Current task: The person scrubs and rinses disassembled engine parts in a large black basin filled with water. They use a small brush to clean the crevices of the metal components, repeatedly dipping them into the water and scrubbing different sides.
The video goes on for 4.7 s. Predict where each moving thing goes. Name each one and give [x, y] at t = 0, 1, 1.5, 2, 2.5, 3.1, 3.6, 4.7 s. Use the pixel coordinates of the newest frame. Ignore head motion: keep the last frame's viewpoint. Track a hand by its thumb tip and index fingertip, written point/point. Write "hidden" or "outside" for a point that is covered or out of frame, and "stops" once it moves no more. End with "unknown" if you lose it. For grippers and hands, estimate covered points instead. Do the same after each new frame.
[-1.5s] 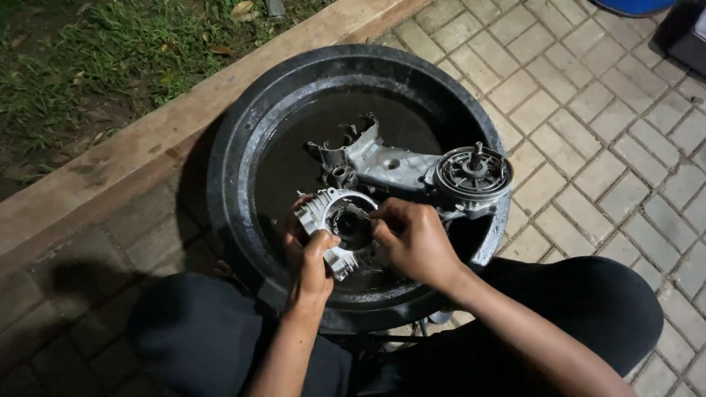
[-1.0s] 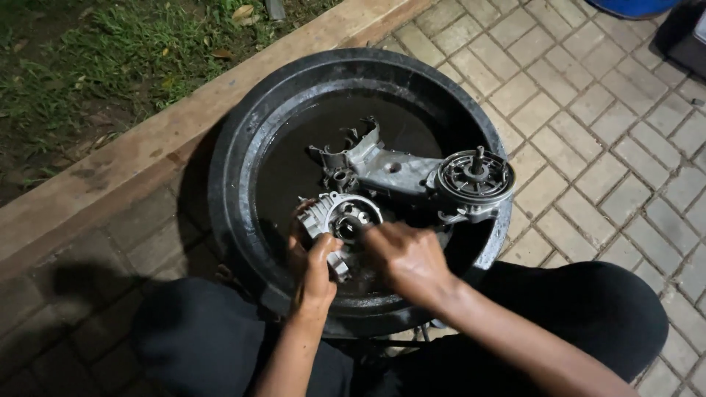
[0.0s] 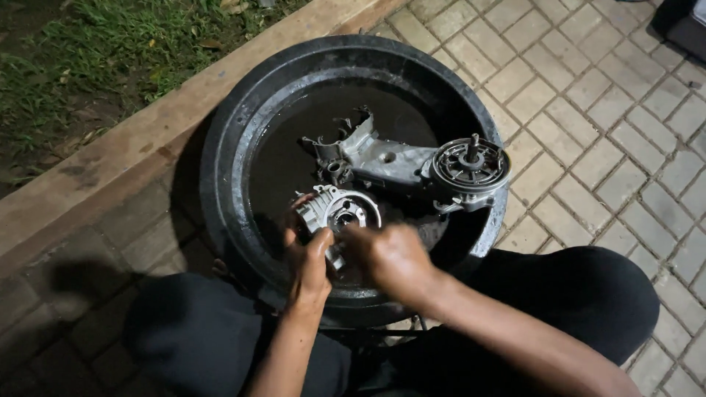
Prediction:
silver finned cylinder head: [336, 223] [337, 222] [330, 226] [310, 230] [315, 234] [316, 222] [323, 226] [336, 232]
small cleaning brush: [349, 229] [345, 222] [362, 211] [350, 199] [342, 190] [346, 219] [334, 221] [338, 227]
left hand: [333, 211]/[307, 199] [328, 214]/[317, 200] [325, 218]/[307, 201] [300, 220]/[293, 212] [318, 227]/[293, 218] [314, 222]/[298, 214] [320, 214]/[301, 204] [341, 229]/[334, 221]
right hand: [356, 248]/[344, 237] [347, 251]/[347, 247] [371, 237]/[371, 230] [397, 222]/[395, 235] [331, 206]/[327, 215] [361, 241]/[358, 233] [344, 243]/[335, 240] [351, 248]/[354, 243]

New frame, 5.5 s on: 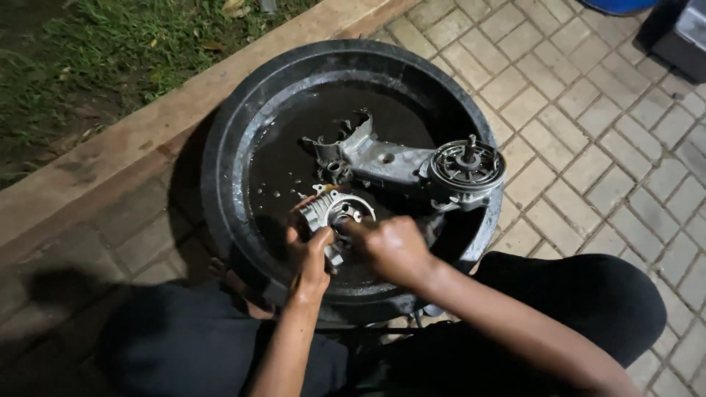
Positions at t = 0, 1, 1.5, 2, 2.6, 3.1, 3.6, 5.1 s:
small cleaning brush: [343, 222] [345, 221] [348, 213] [343, 220] [350, 214] [352, 210] [354, 201] [354, 209]
left hand: [334, 216]/[317, 204] [329, 215]/[317, 201] [326, 215]/[307, 200] [328, 212]/[309, 202] [329, 216]/[304, 197] [339, 219]/[318, 193] [335, 213]/[315, 198] [334, 223]/[317, 206]
right hand: [359, 243]/[350, 227] [363, 242]/[347, 230] [364, 239]/[348, 222] [352, 241]/[343, 231] [370, 236]/[351, 220] [371, 227]/[359, 217] [365, 216]/[362, 210] [364, 231]/[362, 224]

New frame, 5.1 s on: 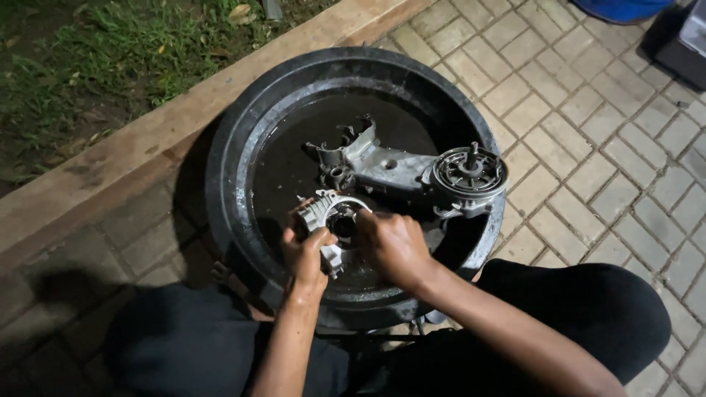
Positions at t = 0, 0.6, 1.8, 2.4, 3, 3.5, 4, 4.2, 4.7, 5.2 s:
silver finned cylinder head: [332, 228] [331, 228] [337, 243] [321, 218] [310, 206] [302, 204] [308, 220] [307, 221] [311, 214] [312, 200]
small cleaning brush: [353, 215] [343, 220] [357, 210] [351, 230] [341, 262] [378, 208] [355, 235] [354, 244] [350, 244] [353, 235]
left hand: [333, 229]/[316, 212] [335, 228]/[320, 214] [364, 264]/[338, 217] [316, 239]/[299, 183] [294, 234]/[313, 251] [273, 212]/[280, 210] [274, 225]/[282, 223] [272, 226]/[281, 217] [267, 229]/[276, 220] [278, 240]/[285, 234]
right hand: [363, 237]/[360, 230] [363, 236]/[364, 241] [348, 253]/[342, 233] [356, 253]/[317, 226] [350, 243]/[327, 246] [395, 216]/[398, 224] [376, 260]/[375, 255] [365, 269]/[368, 273] [365, 268]/[369, 270] [369, 256]/[368, 253]

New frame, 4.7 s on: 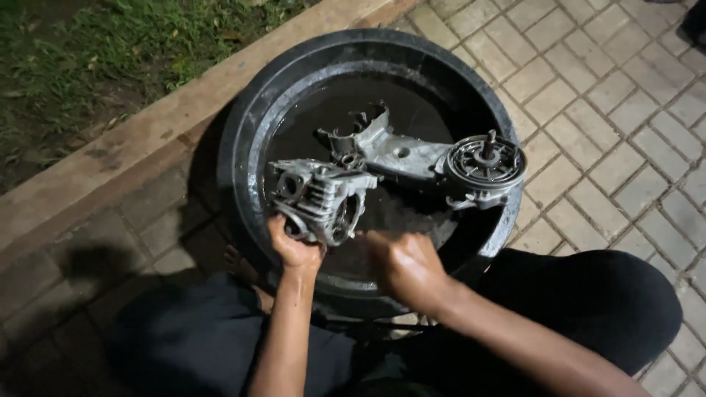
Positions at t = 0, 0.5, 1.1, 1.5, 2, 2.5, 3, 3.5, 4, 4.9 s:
silver finned cylinder head: [319, 202] [321, 188] [332, 182] [329, 185] [326, 188] [326, 193] stops
left hand: [275, 217]/[284, 208] [286, 227]/[294, 221] [278, 242]/[285, 239] [277, 250]/[284, 248] [276, 254]/[283, 254] [274, 257]/[281, 259] [277, 256]/[285, 260] [292, 207]/[303, 214] [289, 202]/[305, 213] [292, 198]/[302, 197]
right hand: [371, 258]/[376, 261] [376, 247]/[375, 244] [367, 252]/[365, 244] [362, 252]/[363, 246] [369, 249]/[366, 248] [383, 246]/[357, 230] [372, 240]/[371, 241] [375, 250]/[372, 245] [367, 252]/[359, 250] [369, 254]/[359, 249]

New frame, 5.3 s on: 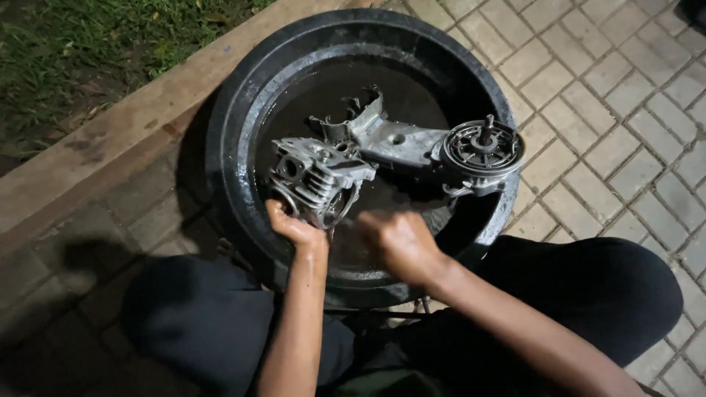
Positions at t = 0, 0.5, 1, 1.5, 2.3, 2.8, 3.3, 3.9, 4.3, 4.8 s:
silver finned cylinder head: [320, 183] [318, 179] [321, 180] [319, 179] [299, 181] [311, 187] [316, 184] [321, 177] [324, 180] [329, 180]
small cleaning brush: [349, 222] [341, 228] [356, 208] [382, 200] [411, 191] [349, 185] [355, 201] [362, 196] [355, 204] [346, 215]
left hand: [285, 193]/[294, 202] [287, 195]/[295, 199] [289, 192]/[296, 193] [292, 193]/[299, 193] [272, 185]/[282, 179] [292, 184]/[297, 180] [293, 179]/[298, 177] [303, 176]/[305, 171] [315, 182]/[310, 174] [314, 177]/[314, 171]
right hand: [369, 237]/[366, 233] [360, 244]/[357, 235] [367, 222]/[370, 231] [365, 230]/[348, 227] [392, 202]/[395, 210] [341, 194]/[337, 200] [361, 200]/[357, 202] [366, 216]/[361, 212] [364, 217]/[359, 214] [359, 223]/[356, 228]

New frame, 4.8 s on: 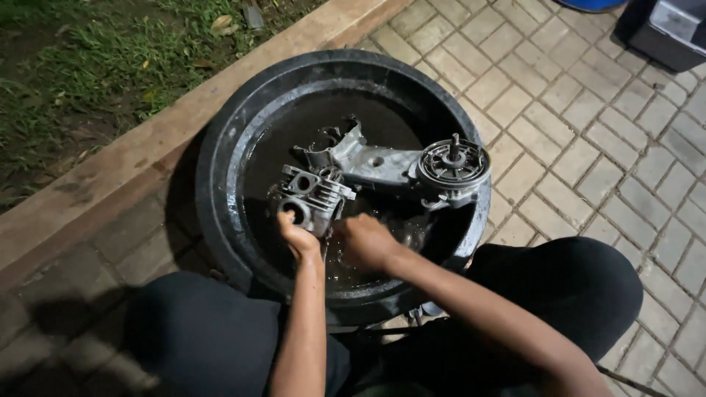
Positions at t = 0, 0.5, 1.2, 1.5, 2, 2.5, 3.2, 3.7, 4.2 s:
small cleaning brush: [332, 232] [339, 221] [347, 208] [345, 213] [339, 227] [340, 230] [339, 223] [340, 221] hidden
right hand: [345, 238]/[342, 244] [359, 232]/[360, 234] [359, 236]/[352, 227] [353, 233]/[345, 225] [355, 238]/[352, 237] [342, 229]/[339, 237] [343, 222]/[339, 233] [345, 226]/[343, 235] [348, 233]/[345, 227]

